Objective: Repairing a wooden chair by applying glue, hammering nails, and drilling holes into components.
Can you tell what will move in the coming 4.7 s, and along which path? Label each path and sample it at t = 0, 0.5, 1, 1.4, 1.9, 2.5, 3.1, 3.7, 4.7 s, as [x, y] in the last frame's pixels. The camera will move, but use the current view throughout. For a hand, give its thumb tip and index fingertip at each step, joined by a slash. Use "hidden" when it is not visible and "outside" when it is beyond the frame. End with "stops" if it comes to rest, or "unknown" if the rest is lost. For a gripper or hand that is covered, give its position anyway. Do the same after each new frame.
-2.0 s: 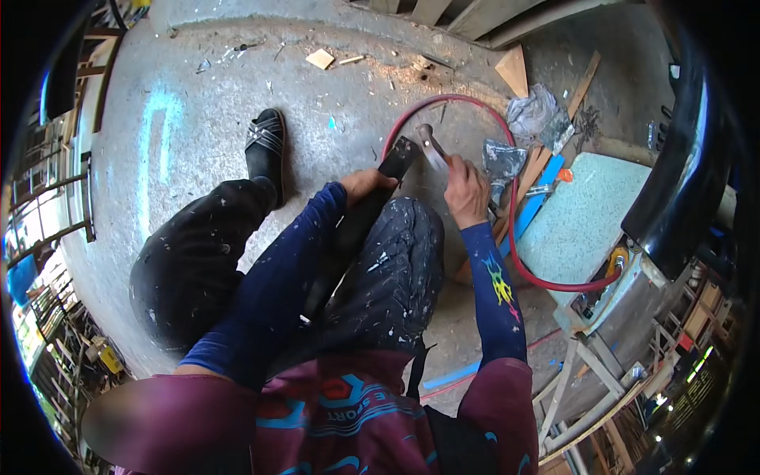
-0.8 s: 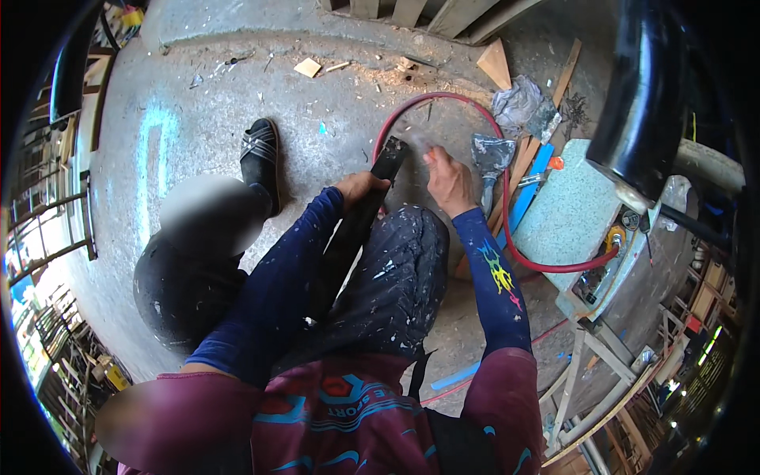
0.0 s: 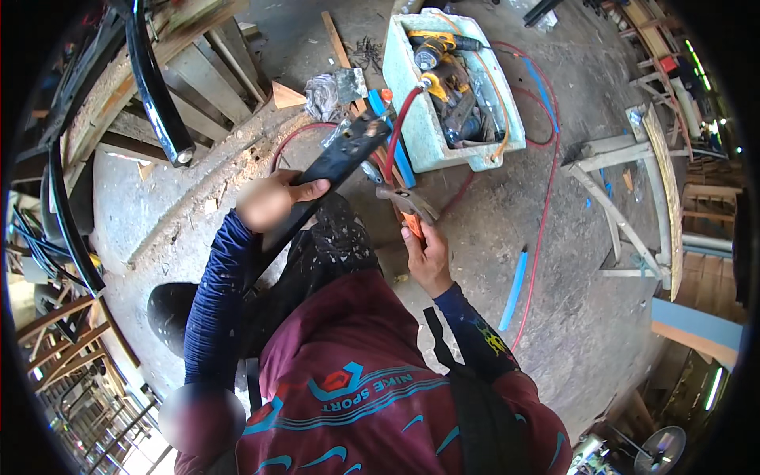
black wooden chair piece: [311, 190] [383, 197] [372, 184] [302, 196] [303, 216] [344, 325] [335, 324] [355, 319] [339, 326]
claw hammer with orange handle: [414, 228] [410, 227] [467, 202] [578, 133] [547, 139] [491, 203] [498, 213] [511, 200] [485, 222]
red and white rag: hidden hidden [382, 232] [320, 256] [305, 273] hidden hidden [293, 310] [268, 309]
left hand: [323, 182]/[310, 194] [408, 175]/[394, 199] [365, 183]/[370, 201] [279, 230]/[306, 218] [292, 250]/[298, 228] [333, 394]/[337, 342] [333, 380]/[318, 345] [342, 367]/[316, 344] [311, 364]/[289, 345]
right hand: [405, 228]/[409, 222] [394, 218]/[392, 216] [465, 198]/[454, 199] [574, 142]/[585, 101] [547, 156]/[544, 105] [490, 188]/[500, 187] [477, 230]/[488, 225] [484, 237]/[489, 235] [454, 250]/[463, 243]

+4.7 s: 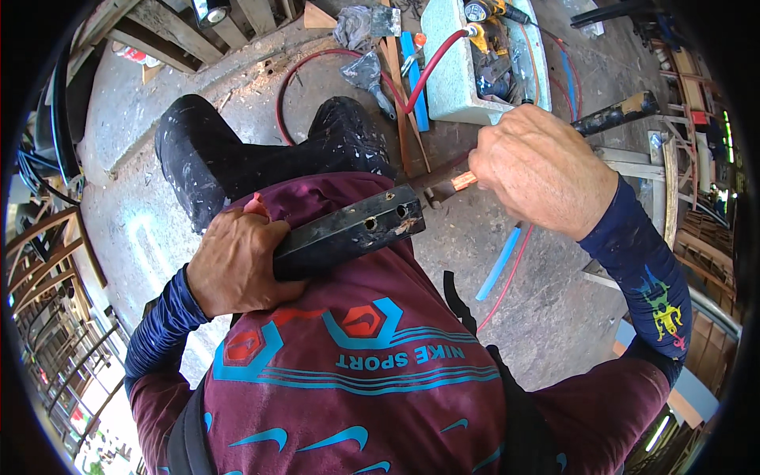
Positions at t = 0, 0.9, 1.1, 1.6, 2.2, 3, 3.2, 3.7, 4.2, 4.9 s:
black wooden chair piece: [332, 240] [325, 248] [324, 259] [325, 215] [164, 173] [179, 164] [180, 161] [178, 169] [171, 155] hidden
claw hammer with orange handle: [522, 154] [495, 194] [467, 218] [471, 172] [324, 29] [294, 49] [276, 67] [297, 56] [369, 73] hidden
red and white rag: [255, 207] [265, 212] [275, 221] [194, 200] [108, 178] [136, 163] [131, 157] [133, 166] hidden hidden
left hand: [291, 280]/[271, 253] [287, 283]/[273, 256] [293, 288]/[275, 255] [304, 261]/[288, 224] [145, 231]/[130, 204] [166, 204]/[157, 176] [159, 204]/[149, 176] [161, 215]/[152, 184] [162, 200]/[153, 169] [184, 67]/[151, 41]
right hand: [485, 175]/[494, 171] [477, 209]/[490, 199] [442, 225]/[454, 219] [459, 175]/[469, 175] [327, 40]/[341, 28] [298, 68]/[304, 61] [285, 78]/[290, 74] [296, 78]/[304, 74] [369, 86]/[378, 85] [328, 38]/[306, 34]

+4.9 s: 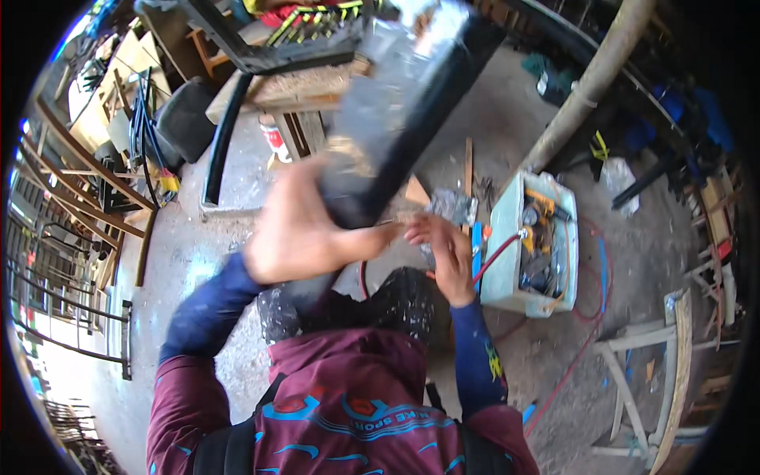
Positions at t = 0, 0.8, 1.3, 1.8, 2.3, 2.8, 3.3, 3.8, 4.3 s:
black wooden chair piece: [380, 137] [473, 141] outside [131, 4] [95, 79] [143, 40] [202, 11] outside outside
red and white rag: hidden [389, 266] [337, 140] [205, 90] [154, 77] [130, 73] [189, 36] outside outside
left hand: [386, 235]/[363, 198] [398, 245]/[398, 244] [315, 96]/[334, 118] [224, 2]/[244, 31] [137, 42]/[137, 70] [152, 66]/[144, 69] [208, 29]/[199, 39] outside outside
right hand: [433, 233]/[419, 222] [466, 219]/[486, 211] [356, 104]/[386, 121] [95, 190]/[168, 172] [98, 153]/[130, 125] [149, 53]/[156, 30] [188, 46]/[221, 35] [259, 11]/[273, 13] [263, 16]/[283, 20]

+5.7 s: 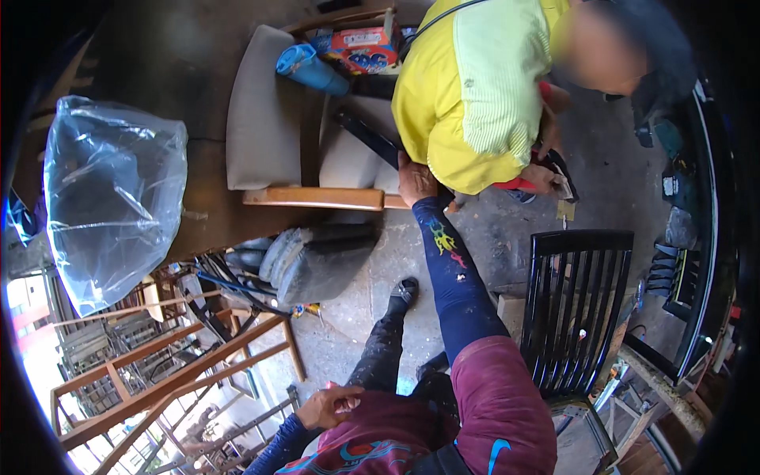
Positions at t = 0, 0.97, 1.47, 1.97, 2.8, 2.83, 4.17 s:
black wooden chair piece: [386, 148] [415, 169] [415, 169] [415, 169] hidden hidden hidden
red and white rag: [344, 405] [708, 327] hidden hidden hidden outside hidden
right hand: [406, 176]/[407, 152] outside unknown

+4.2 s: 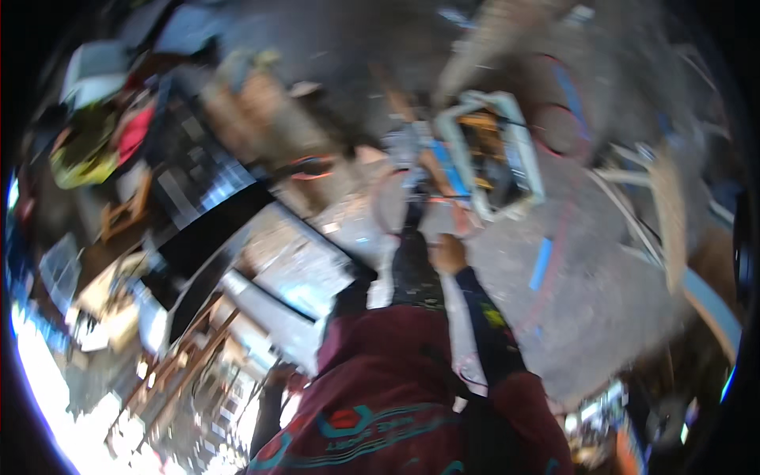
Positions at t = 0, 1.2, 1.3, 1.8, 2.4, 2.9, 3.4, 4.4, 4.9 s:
red and white rag: hidden [293, 350] [295, 355] [287, 345] hidden hidden [298, 311] [265, 340] [241, 363]
black slat-back chair frame: [220, 214] [201, 226] [204, 229] [208, 219] [233, 201] [233, 207] [231, 208] [228, 207] [186, 241]
left hand: [299, 367]/[298, 372] [293, 333]/[297, 328] [296, 339]/[300, 336] [287, 331]/[291, 329] [296, 286]/[292, 290] [295, 289]/[290, 291] [294, 288]/[288, 290] [270, 316]/[268, 318] [224, 357]/[229, 354]
right hand: [436, 245]/[439, 247] [173, 236]/[188, 218] [177, 247]/[189, 224] [195, 225]/[209, 207] [207, 278]/[207, 219] [223, 244]/[207, 201] [219, 256]/[201, 207] [343, 268]/[355, 261] [327, 291]/[344, 280]

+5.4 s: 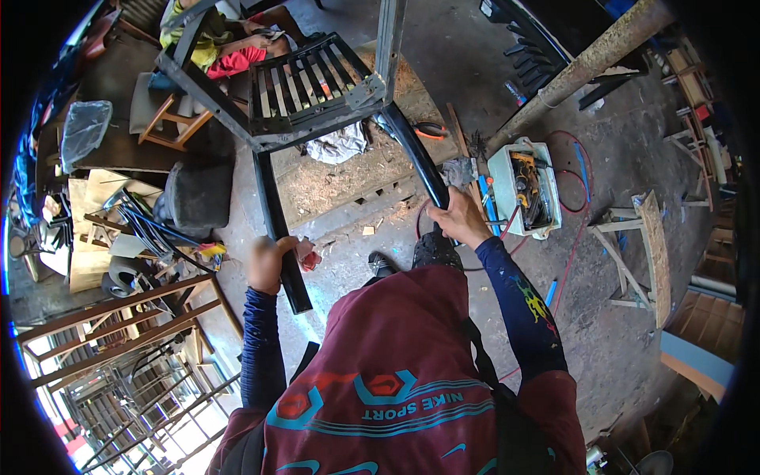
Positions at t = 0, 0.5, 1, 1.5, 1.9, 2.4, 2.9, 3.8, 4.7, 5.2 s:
red and white rag: [308, 256] [309, 283] [299, 298] [302, 336] [308, 305] [335, 308] [327, 354] [328, 324] [333, 325] [346, 298]
black slat-back chair frame: [318, 116] [310, 142] [320, 139] [320, 139] [316, 150] [322, 158] [297, 172] [291, 160] [292, 170] [297, 148]
yellow cordless drill: [522, 165] [522, 165] [522, 165] [522, 165] [522, 164] [515, 180] [447, 167] stops
yellow pneumatic nail gun: [528, 197] [528, 197] [528, 197] [528, 197] [528, 197] [528, 197] [528, 197] [474, 204] [466, 213] [466, 213]
white glue bottle with red label: hidden hidden hidden hidden hidden hidden [522, 183] [522, 183] [534, 186] [573, 160]
left hand: [293, 239]/[293, 243] [319, 263]/[318, 267] [310, 282]/[307, 287] [303, 308]/[301, 322] [309, 283]/[307, 289] [336, 290]/[335, 294] [326, 334]/[325, 342] [327, 308]/[326, 311] [330, 305]/[329, 308] [347, 280]/[344, 284]
right hand: [433, 209]/[446, 205] [408, 246]/[421, 236] [488, 223]/[491, 223] [540, 202]/[542, 200] [523, 175]/[524, 184] [509, 192]/[519, 190] [458, 176]/[460, 169] [461, 213]/[468, 207] [536, 176]/[543, 174] [595, 155]/[587, 145]

